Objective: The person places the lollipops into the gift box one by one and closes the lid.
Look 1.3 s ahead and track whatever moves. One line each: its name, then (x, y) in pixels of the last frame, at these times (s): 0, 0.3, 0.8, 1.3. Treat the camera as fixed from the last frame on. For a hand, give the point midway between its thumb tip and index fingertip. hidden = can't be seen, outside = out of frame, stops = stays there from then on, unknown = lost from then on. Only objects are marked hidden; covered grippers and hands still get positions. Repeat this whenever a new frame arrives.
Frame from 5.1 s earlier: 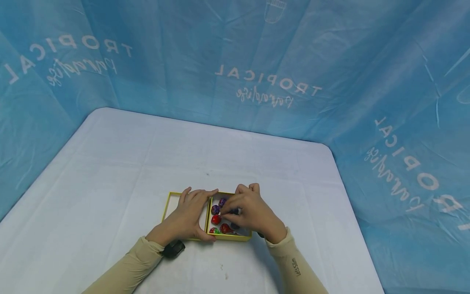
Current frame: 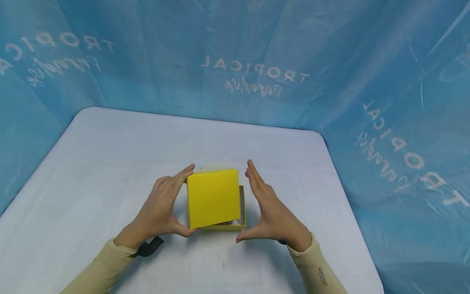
yellow gift box lid: (214, 198) (222, 205) stops
left hand: (195, 202) (205, 204) stops

